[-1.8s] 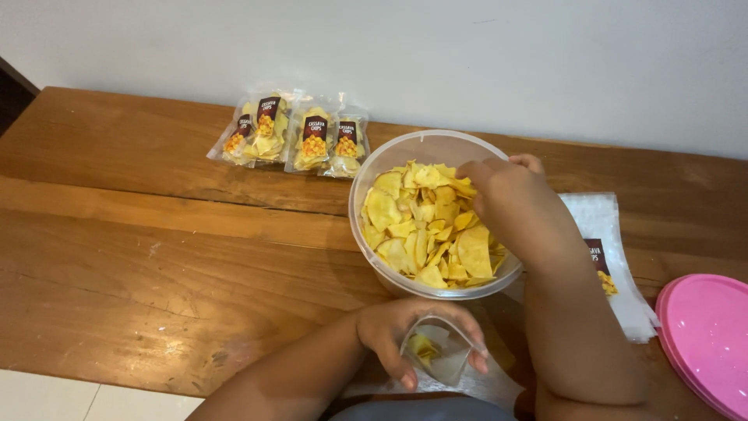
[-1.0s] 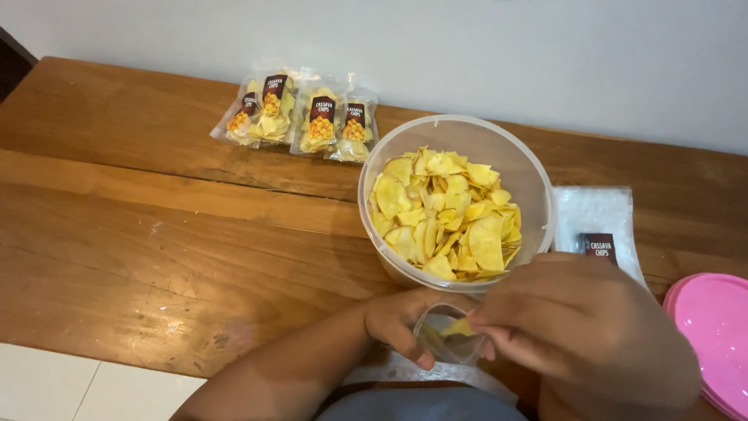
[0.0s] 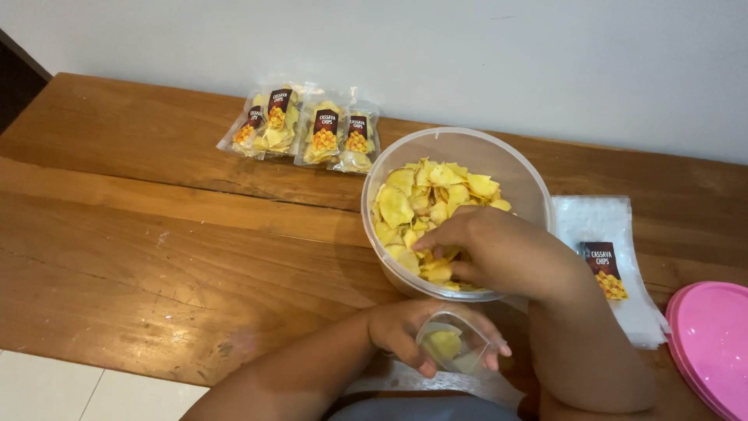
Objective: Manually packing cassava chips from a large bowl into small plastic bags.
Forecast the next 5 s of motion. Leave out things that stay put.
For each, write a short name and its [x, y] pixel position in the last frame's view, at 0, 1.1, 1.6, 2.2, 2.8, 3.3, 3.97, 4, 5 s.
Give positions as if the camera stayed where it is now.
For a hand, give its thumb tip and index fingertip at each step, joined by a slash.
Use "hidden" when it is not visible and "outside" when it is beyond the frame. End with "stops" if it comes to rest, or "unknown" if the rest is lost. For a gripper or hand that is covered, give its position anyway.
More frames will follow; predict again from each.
large round cassava chip: [394, 206] [394, 206] [394, 206] [394, 206] [394, 206] [394, 206] [394, 206] [394, 206] [480, 264]
left hand: [429, 375]/[497, 342] [432, 375]/[487, 346] [431, 377]/[502, 344] [433, 380]/[506, 350] [433, 376]/[508, 330] [433, 378]/[509, 349] [433, 390]/[509, 357] [433, 390]/[510, 358] [425, 366]/[502, 337]
right hand: [453, 266]/[419, 252] [468, 336]/[466, 330] [470, 213]/[460, 201] [471, 223]/[444, 206] [472, 295]/[462, 281] [463, 251]/[455, 239] [461, 231]/[443, 197] [461, 234]/[437, 206] [494, 275]/[488, 248]

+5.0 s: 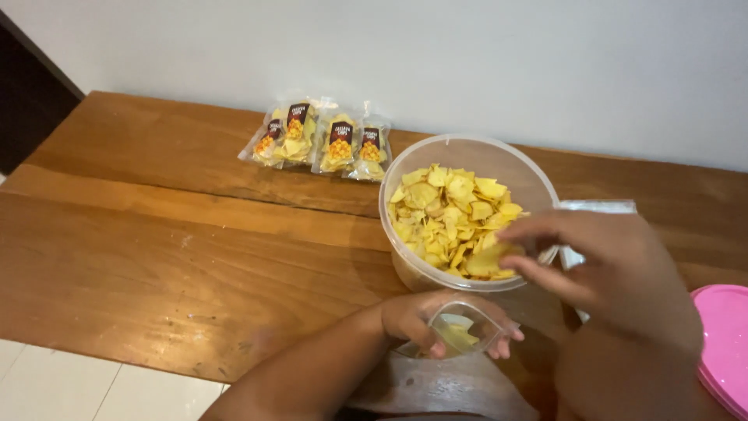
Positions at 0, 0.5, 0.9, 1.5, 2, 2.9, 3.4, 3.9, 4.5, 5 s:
clear plastic zip bag: [456, 332] [443, 341] [474, 329] [467, 339] [468, 341] [472, 337] [469, 331] [470, 330] [466, 330] [459, 339]
large round cassava chip: [491, 258] [461, 321] [494, 313] [477, 339] hidden hidden hidden hidden hidden hidden
long yellow cassava chip: [499, 251] [499, 251] [499, 251] [499, 251] [499, 251] [499, 251] [487, 205] [512, 294] [464, 336] [455, 346]
left hand: [440, 358]/[514, 334] [418, 337]/[504, 317] [454, 368]/[511, 338] [444, 349]/[486, 324] [425, 369]/[502, 346] [436, 356]/[508, 347] [436, 346]/[506, 336] [445, 345]/[513, 321] [444, 338]/[505, 326] [431, 322]/[480, 349]
right hand: [505, 268]/[498, 243] [491, 355]/[487, 324] [516, 331]/[528, 324] [502, 387]/[484, 327] [523, 337]/[494, 289] [521, 238]/[496, 229] [515, 199]/[497, 190] [513, 272]/[527, 274] [514, 300]/[490, 294] [504, 403]/[458, 330]

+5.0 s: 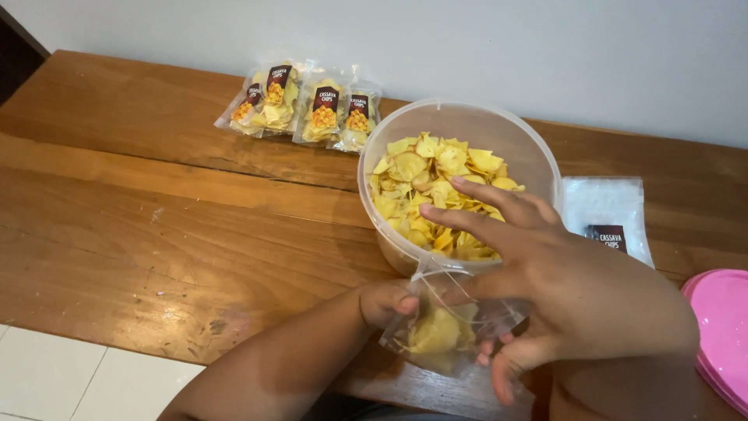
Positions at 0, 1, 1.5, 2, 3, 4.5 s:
clear plastic zip bag: [444, 320] [448, 310] [451, 307] [453, 310] [450, 308] [440, 336]
oval yellow cassava chip: hidden hidden hidden hidden [456, 208] [426, 307]
left hand: [414, 302]/[467, 331] [416, 323]/[495, 313] [418, 336]/[490, 313] [421, 336]/[491, 317] [419, 324]/[493, 312] [420, 271]/[483, 297]
right hand: [487, 393]/[441, 312] [515, 310]/[482, 245] [470, 181]/[453, 161] [476, 206]/[451, 188] [472, 199]/[452, 195] [461, 306]/[449, 304]

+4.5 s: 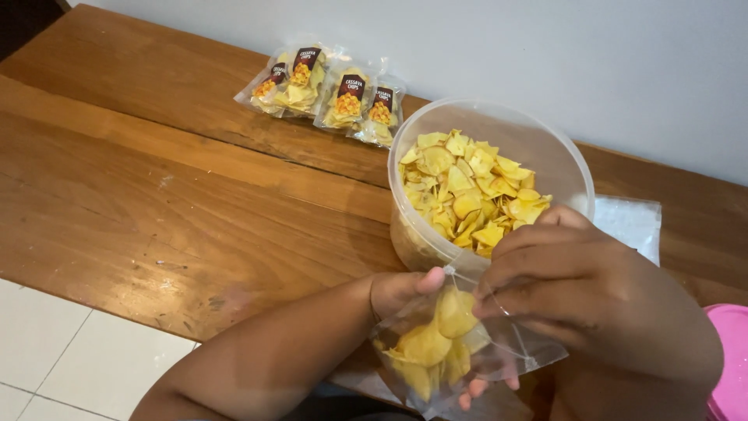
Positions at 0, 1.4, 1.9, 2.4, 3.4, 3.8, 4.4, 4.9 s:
clear plastic zip bag: [450, 345] [471, 341] [468, 330] [460, 324] [458, 315] [448, 323] [465, 323] [468, 327]
left hand: [436, 276]/[496, 310] [399, 335]/[508, 363] [422, 324]/[505, 344] [428, 314]/[523, 319] [423, 298]/[520, 312] [418, 272]/[488, 282] [411, 329]/[504, 337] [418, 341]/[505, 344]
right hand: [496, 315]/[481, 312] [496, 213]/[467, 180] [492, 216]/[497, 196] [515, 313]/[514, 309] [544, 340]/[485, 256] [505, 355]/[438, 253] [536, 209]/[516, 192] [478, 214]/[463, 211]

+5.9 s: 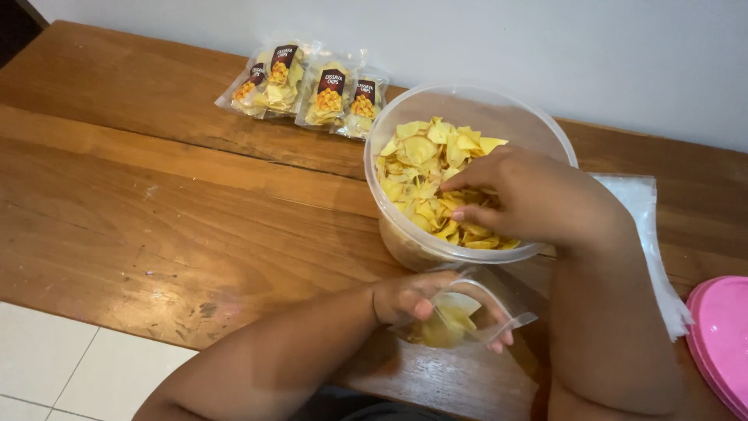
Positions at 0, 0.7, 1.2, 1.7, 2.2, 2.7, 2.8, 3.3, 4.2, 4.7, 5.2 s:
clear plastic zip bag: [458, 313] [465, 323] [456, 310] [448, 308] [451, 306] [451, 307] [452, 308] [452, 309] [451, 309] [445, 308] [440, 311]
curved yellow cassava chip: hidden [473, 182] [511, 230] [472, 288] [459, 300] stops
left hand: [424, 315]/[501, 322] [427, 352]/[509, 330] [429, 335]/[511, 327] [424, 316]/[504, 308] [419, 316]/[500, 314] [419, 323]/[505, 323] [419, 322]/[505, 322] [420, 323]/[502, 325] [419, 323]/[504, 325] [421, 314]/[500, 312] [416, 306]/[475, 295]
right hand: [455, 219]/[444, 191] [469, 195]/[460, 174] [513, 246]/[502, 205] [488, 293]/[475, 277] [515, 139]/[510, 102] [466, 244]/[456, 189] [469, 248]/[458, 204] [470, 207]/[460, 200] [481, 197]/[471, 193] [499, 260]/[501, 271] [488, 373]/[441, 296]

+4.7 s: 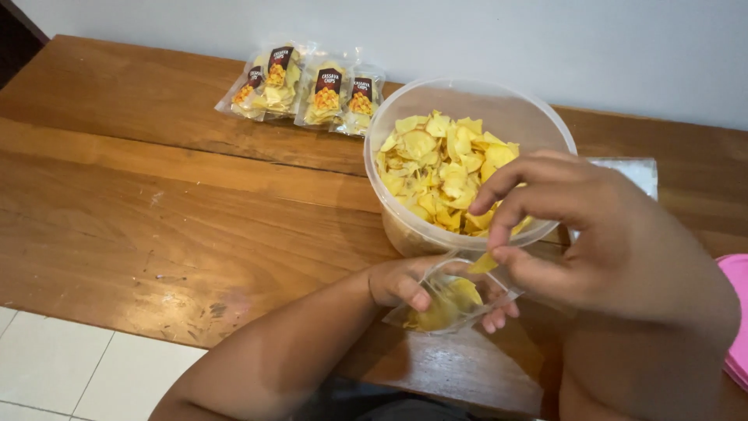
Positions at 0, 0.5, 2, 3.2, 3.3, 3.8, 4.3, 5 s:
left hand: [425, 305]/[503, 300] [420, 298]/[478, 284] [419, 312]/[505, 309] [420, 308]/[502, 310] [421, 312]/[498, 310] [422, 312]/[505, 308] stops
right hand: [498, 248]/[501, 258] [492, 357]/[444, 286] [499, 220]/[490, 203] [588, 285]/[601, 252] [571, 301]/[580, 264] [510, 261]/[526, 227] [527, 265]/[540, 213] [485, 136]/[488, 97]

